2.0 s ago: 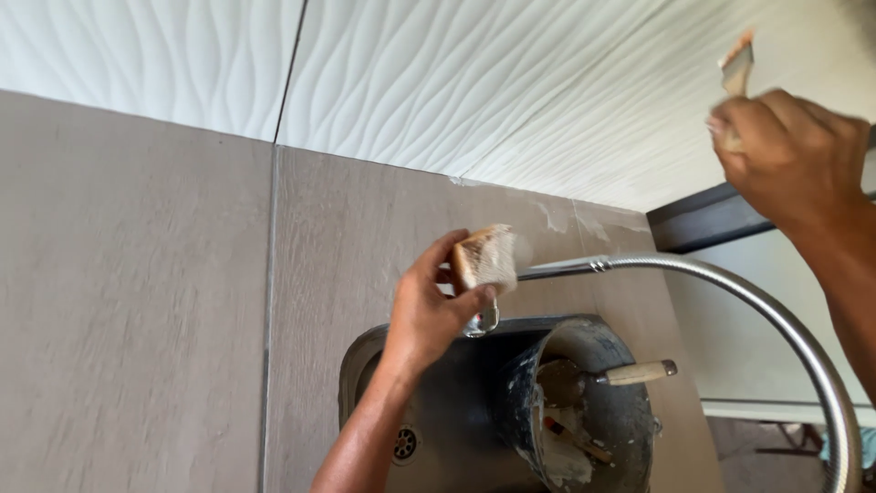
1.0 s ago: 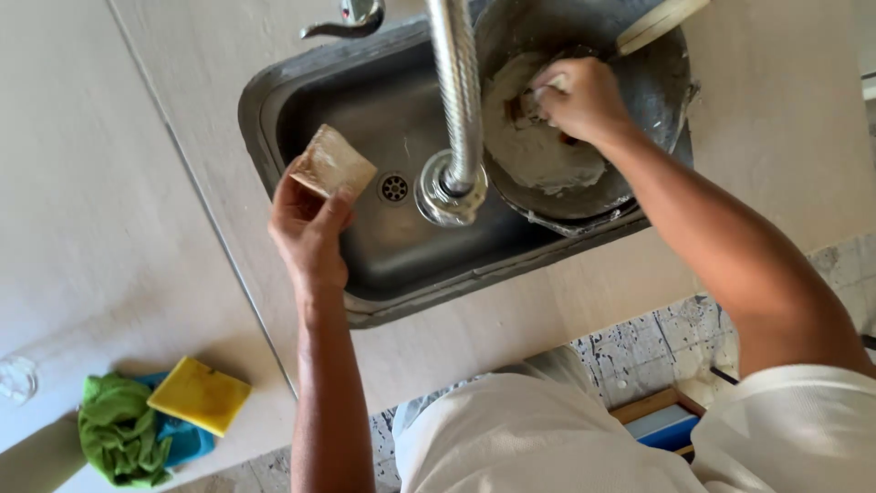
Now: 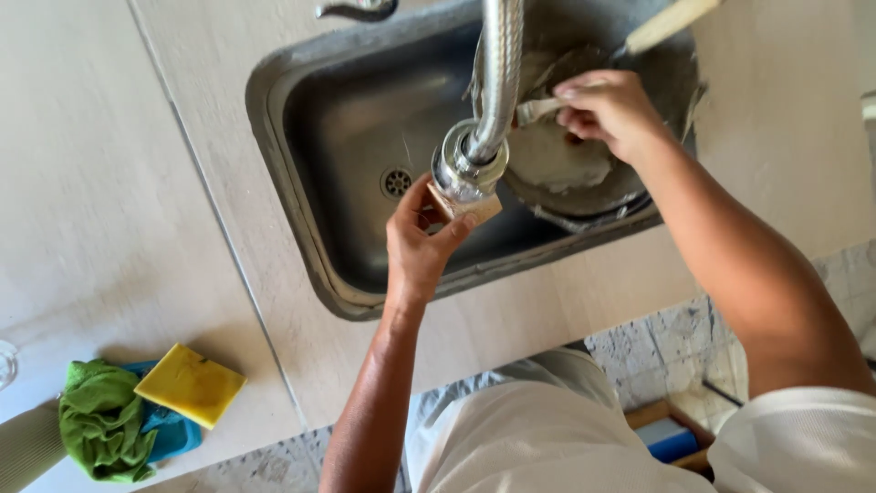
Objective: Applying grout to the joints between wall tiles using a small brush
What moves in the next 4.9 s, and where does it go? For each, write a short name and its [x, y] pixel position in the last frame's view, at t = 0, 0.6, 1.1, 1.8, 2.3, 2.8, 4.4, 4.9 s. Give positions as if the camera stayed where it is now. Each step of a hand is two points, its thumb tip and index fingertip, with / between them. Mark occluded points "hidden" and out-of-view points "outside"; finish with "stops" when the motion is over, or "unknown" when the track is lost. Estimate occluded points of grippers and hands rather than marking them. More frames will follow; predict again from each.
small wooden-handled paintbrush: [545, 107] outside outside outside outside outside outside outside
grout-stained sponge piece: [467, 205] [632, 42] [637, 27] [636, 31] [620, 52] [574, 149] hidden hidden
left hand: [472, 217]/[443, 178] [635, 85]/[602, 24] [658, 58]/[621, 0] [655, 58]/[620, 0] [632, 94]/[598, 22] [588, 166]/[548, 124] unknown
right hand: [566, 99]/[558, 96] outside unknown

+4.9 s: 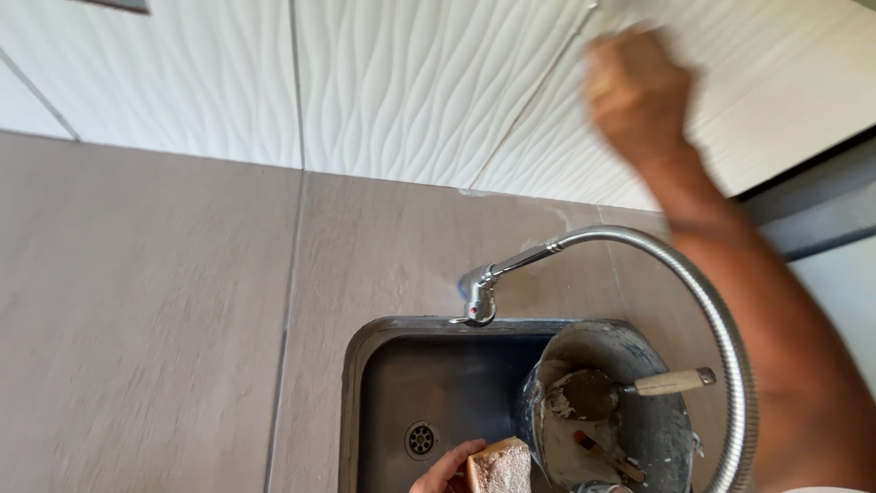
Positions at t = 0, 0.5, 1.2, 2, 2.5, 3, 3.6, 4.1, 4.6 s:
small wooden-handled paintbrush: [600, 62] [557, 57] [554, 91] [500, 135] [522, 161] [535, 131] [561, 168] [542, 172] [531, 181]
grout-stained sponge piece: hidden [498, 479] [494, 480] [494, 481] [491, 478] [494, 480] [490, 486] [482, 484] [479, 484]
right hand: [613, 61]/[591, 53] [552, 102]/[540, 101] [561, 120]/[550, 125] [511, 168]/[501, 175] [521, 175]/[515, 180] [547, 119]/[538, 139] [543, 154]/[532, 181] [543, 168]/[540, 169] [530, 176]/[524, 181]

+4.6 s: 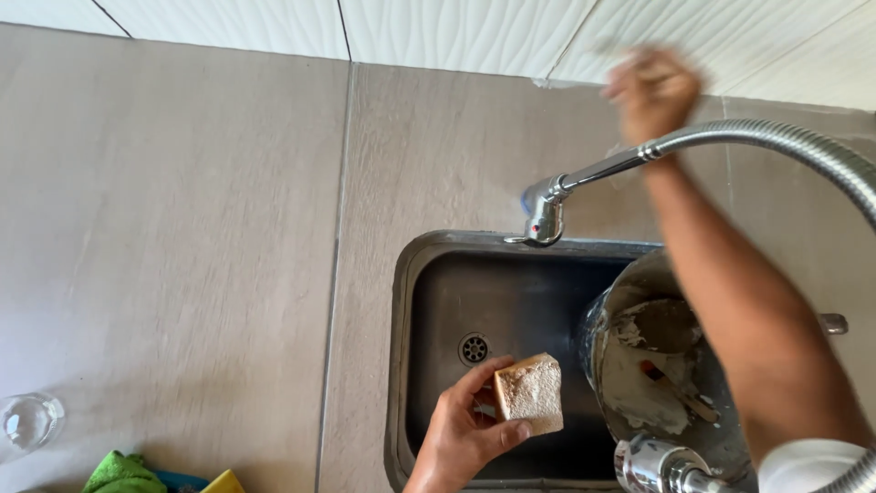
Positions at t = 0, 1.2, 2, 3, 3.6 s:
small wooden-handled paintbrush: [632, 58] outside [597, 74] [762, 258] [612, 345]
grout-stained sponge piece: [528, 394] [520, 403] [513, 382] [504, 394] [533, 459]
left hand: [530, 422]/[515, 363] [522, 432]/[501, 368] [515, 412]/[496, 351] [504, 432]/[483, 365] outside/[513, 421]
right hand: [631, 51]/[623, 59] outside [604, 71]/[597, 75] [820, 287]/[808, 310] [616, 346]/[604, 341]

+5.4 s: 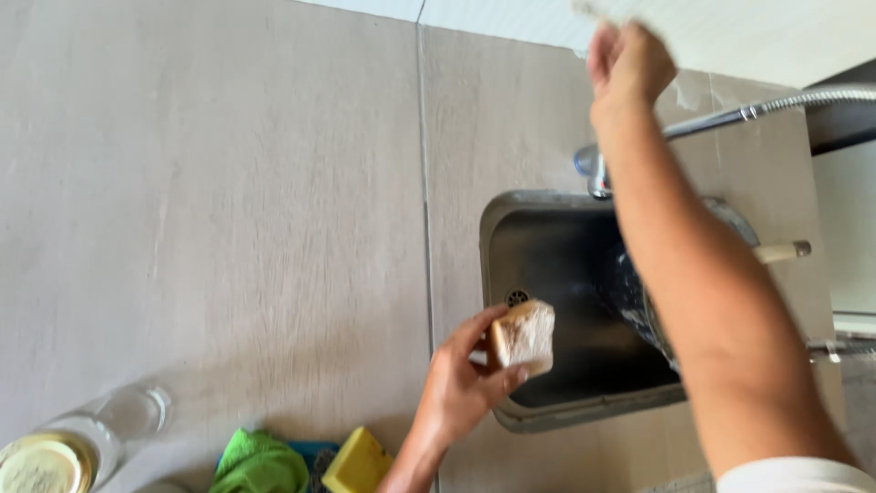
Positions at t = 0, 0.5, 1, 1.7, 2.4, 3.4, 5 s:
small wooden-handled paintbrush: [600, 18] [574, 63] [590, 65] [541, 48] [494, 40] [465, 25] [621, 289]
grout-stained sponge piece: [521, 338] [477, 332] [477, 323] [466, 314] [459, 322] [449, 364] [595, 411]
left hand: [522, 370]/[505, 309] [482, 366]/[458, 306] [481, 360]/[459, 299] [469, 354]/[450, 290] [462, 361]/[443, 297] [453, 406]/[432, 335] [604, 446]/[574, 388]
right hand: [627, 31]/[623, 29] [575, 76]/[565, 65] [593, 80]/[587, 67] [564, 48]/[567, 51] [499, 42]/[494, 39] [480, 25]/[474, 17] [641, 298]/[618, 283]

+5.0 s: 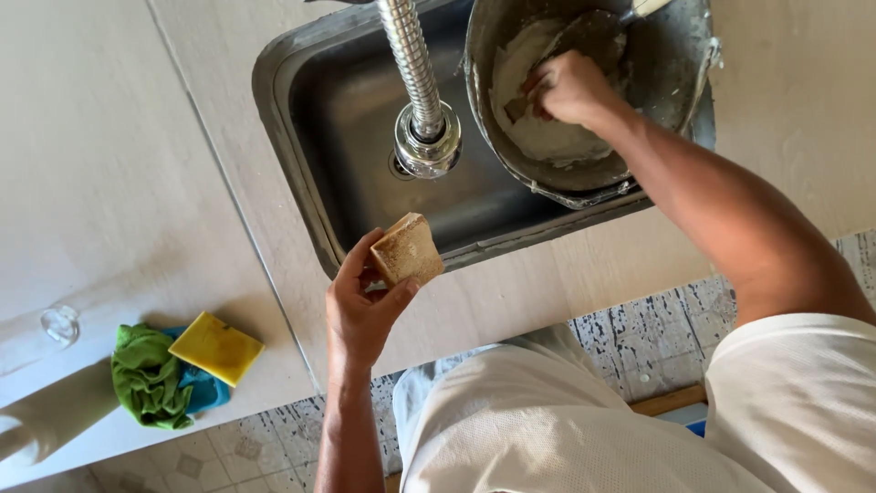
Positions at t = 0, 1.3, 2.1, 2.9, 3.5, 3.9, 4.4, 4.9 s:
small wooden-handled paintbrush: [527, 100] outside outside outside outside outside outside outside
grout-stained sponge piece: [407, 252] [228, 244] [198, 201] [198, 197] [182, 198] [179, 197] [186, 198] [203, 199]
left hand: [412, 284]/[383, 233] [226, 276]/[213, 211] [198, 234]/[185, 178] [195, 233]/[184, 175] [183, 231]/[170, 174] [179, 232]/[165, 175] [183, 232]/[173, 175] [199, 233]/[188, 176]
right hand: [554, 103]/[525, 94] outside outside outside outside outside outside outside

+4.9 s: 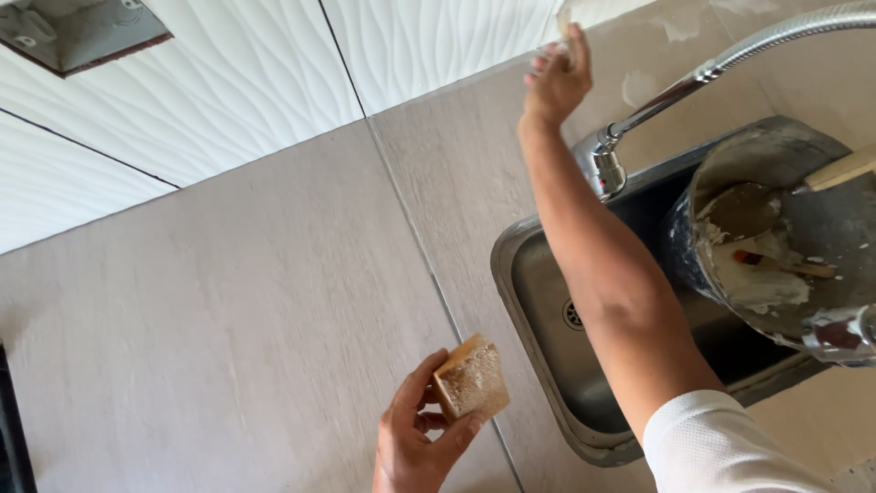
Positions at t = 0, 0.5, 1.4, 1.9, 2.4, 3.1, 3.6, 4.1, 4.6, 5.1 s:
small wooden-handled paintbrush: [564, 23] outside hidden hidden hidden hidden hidden hidden outside [808, 366]
grout-stained sponge piece: [471, 379] [483, 379] [484, 383] [490, 386] [491, 392] [488, 389] [487, 389] [485, 398] [488, 407] [554, 414]
left hand: [478, 417]/[447, 355] [487, 419]/[457, 353] [490, 420]/[460, 354] [494, 424]/[464, 357] [493, 432]/[464, 361] [488, 431]/[461, 358] [486, 429]/[460, 358] [489, 438]/[457, 366] [493, 450]/[456, 375] [558, 457]/[527, 381]
right hand: [560, 56]/[571, 28] [578, 14]/outside outside outside outside outside outside outside outside [827, 400]/[839, 401]

